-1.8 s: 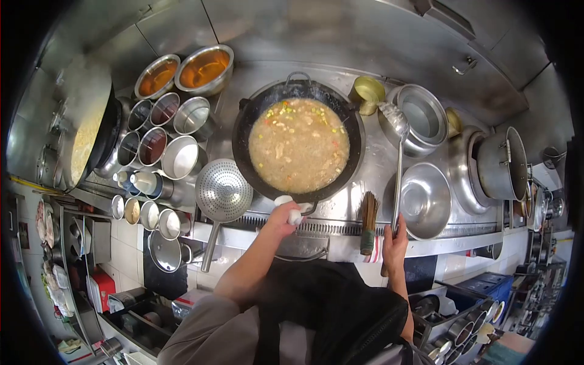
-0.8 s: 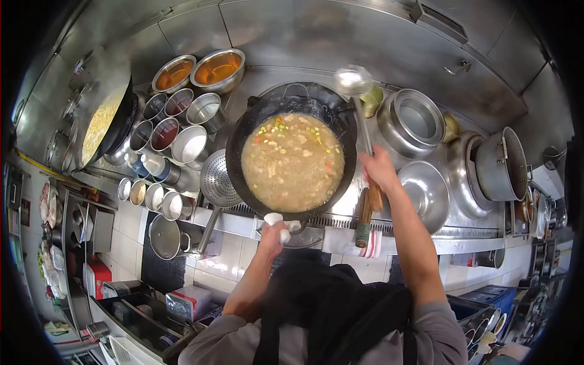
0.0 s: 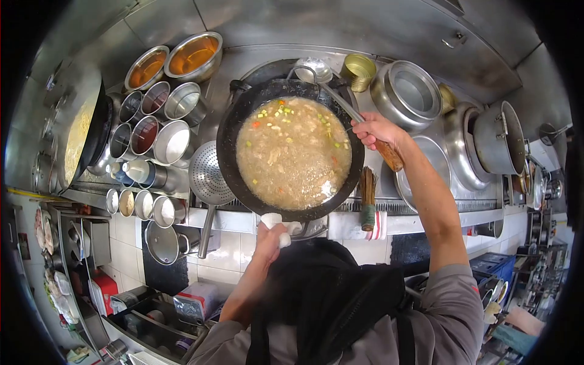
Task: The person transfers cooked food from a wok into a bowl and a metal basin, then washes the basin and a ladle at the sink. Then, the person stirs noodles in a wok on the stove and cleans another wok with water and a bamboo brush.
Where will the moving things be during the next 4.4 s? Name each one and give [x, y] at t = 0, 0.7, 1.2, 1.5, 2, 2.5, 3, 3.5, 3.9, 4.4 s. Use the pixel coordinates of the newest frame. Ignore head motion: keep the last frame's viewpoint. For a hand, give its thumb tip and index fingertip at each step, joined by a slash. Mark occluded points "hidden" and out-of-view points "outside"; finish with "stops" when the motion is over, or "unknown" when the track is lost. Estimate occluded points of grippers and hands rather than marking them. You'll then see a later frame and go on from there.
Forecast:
black two-handled wok: [291, 150] [352, 139] [382, 134] [390, 134] [396, 132] [399, 129] [405, 125] [418, 126] [433, 132] [458, 149]
steel ladle with wooden handle: [350, 111] [418, 112] [445, 120] [448, 122] [454, 124] [456, 127] [463, 131] [471, 143] [482, 157] [498, 187]
small white cloth: [277, 227] [334, 218] [365, 206] [375, 203] [383, 199] [384, 198] [389, 195] [399, 191] [408, 188] [415, 190]
left hand: [286, 226]/[283, 221] [347, 219]/[342, 211] [378, 209]/[372, 198] [386, 204]/[379, 192] [394, 201]/[389, 187] [395, 199]/[390, 183] [399, 196]/[392, 176] [409, 194]/[401, 176] [417, 195]/[410, 175] [418, 202]/[422, 175]
right hand: [354, 130]/[354, 125] [423, 129]/[425, 127] [448, 133]/[447, 130] [450, 135]/[451, 134] [456, 136]/[457, 135] [457, 139]/[458, 139] [464, 141]/[466, 142] [472, 151]/[473, 153] [484, 167]/[484, 169] [498, 196]/[496, 194]

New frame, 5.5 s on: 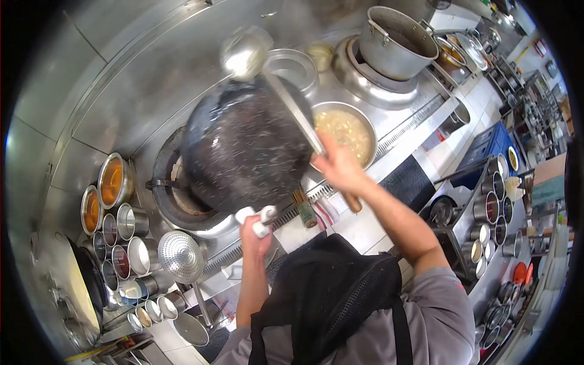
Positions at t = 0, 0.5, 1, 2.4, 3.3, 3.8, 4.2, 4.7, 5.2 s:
black two-handled wok: [248, 146] [196, 186] [193, 177] stops
steel ladle with wooden handle: [299, 120] [236, 187] [227, 211] [243, 187] stops
small white cloth: [256, 219] [223, 237] [204, 285] [211, 284] stops
wide stainless steel bowl: [342, 135] [342, 135] [342, 135] [350, 130] [472, 112] [508, 111] [520, 127] [519, 153] [516, 168]
left hand: [255, 216]/[258, 213] [221, 234]/[221, 232] [205, 277]/[203, 276] [309, 152]/[306, 152] [441, 101]/[438, 99] [487, 97]/[486, 96] [504, 115]/[503, 113] [509, 142]/[509, 141] [511, 159]/[511, 159]
right hand: [316, 156]/[317, 131] [261, 207]/[245, 186] [241, 229]/[232, 208] [379, 133]/[379, 131] [486, 125]/[484, 125] [513, 137]/[513, 138] [523, 152]/[524, 153] [515, 172]/[516, 174] [510, 182]/[510, 185]

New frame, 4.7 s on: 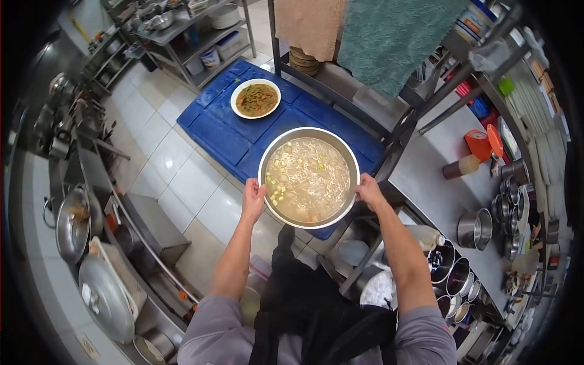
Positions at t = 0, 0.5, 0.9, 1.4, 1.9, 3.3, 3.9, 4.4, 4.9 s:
wide stainless steel bowl: [308, 177] [309, 134] [313, 128] [477, 335] hidden hidden hidden hidden hidden
left hand: [265, 186]/[262, 184] [277, 132]/[275, 131] [275, 121]/[272, 120] [375, 113]/[365, 101] [502, 351]/[509, 341] outside unknown
right hand: [352, 188]/[356, 184] [340, 157]/[343, 154] [336, 152]/[340, 154] [480, 334]/[482, 330] outside outside outside outside outside

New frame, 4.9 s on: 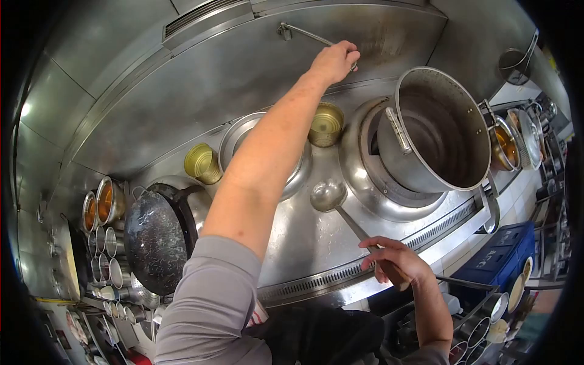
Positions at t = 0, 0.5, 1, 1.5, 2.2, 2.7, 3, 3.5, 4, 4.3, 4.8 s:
steel ladle with wooden handle: [359, 233] [342, 145] [333, 128] [339, 120] [338, 138] [355, 138] [358, 137] [346, 148] [363, 290] outside hidden
thin swivel faucet arm: [321, 40] [318, 39] [317, 39] [317, 39] [253, 50] [325, 37] [325, 38] [316, 42] [256, 62] stops
left hand: [357, 54]/[350, 48] [335, 60]/[337, 48] [315, 97]/[319, 83] [318, 83]/[322, 69] [237, 81]/[232, 77] [363, 44]/[362, 58] [338, 36]/[353, 52] [350, 52]/[349, 64] [230, 101]/[217, 81] [297, 258]/[294, 254] [484, 325]/[478, 332]
right hand: [376, 253]/[363, 246] [338, 121]/[345, 124] [332, 105]/[342, 102] [337, 101]/[342, 98] [336, 129]/[340, 126] [349, 137]/[351, 131] [349, 139]/[352, 132] [342, 145]/[344, 137] [348, 273]/[351, 265] [388, 359]/[390, 362] outside

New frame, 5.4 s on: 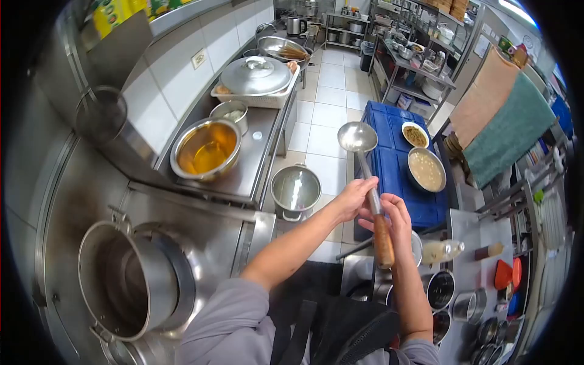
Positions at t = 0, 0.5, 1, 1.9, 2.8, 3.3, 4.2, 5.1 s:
steel ladle with wooden handle: [372, 193] [383, 97] [356, 41] [311, 32] [299, 26] [280, 37] [279, 44] [273, 46]
chrome gooseneck faucet: hidden hidden [287, 14] [253, 41] [263, 28] stops
left hand: [376, 176]/[378, 188] [362, 100]/[359, 106] [325, 85]/[322, 87] [263, 41]/[257, 40] [274, 25]/[268, 30] [279, 41]/[277, 41] [277, 32]/[281, 32] [273, 42]/[271, 46]
right hand: [383, 208]/[379, 195] [387, 106]/[385, 105] [360, 43]/[358, 45] [317, 32]/[313, 35] [301, 26]/[303, 27] [281, 30]/[280, 33] [270, 44]/[267, 48] [275, 43]/[271, 45]

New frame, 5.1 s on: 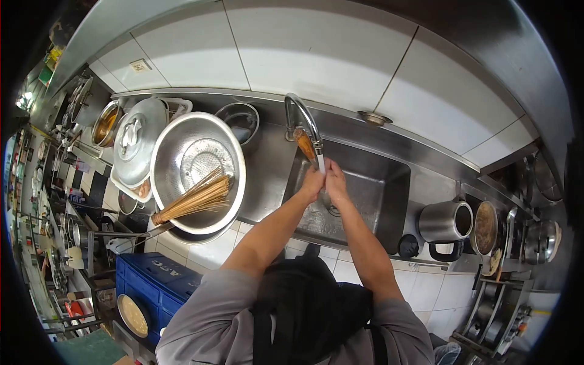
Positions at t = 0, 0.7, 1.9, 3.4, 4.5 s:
steel ladle with wooden handle: [315, 164] [325, 208] [332, 231] [290, 229] [325, 184]
left hand: [327, 162]/[328, 162] [325, 214]/[332, 210] [342, 195]/[334, 195] [331, 190]/[329, 204] [327, 166]/[336, 176]
right hand: [329, 168]/[326, 160] [328, 196]/[322, 201] [322, 212]/[321, 217] [315, 179]/[319, 172] [314, 174]/[312, 179]

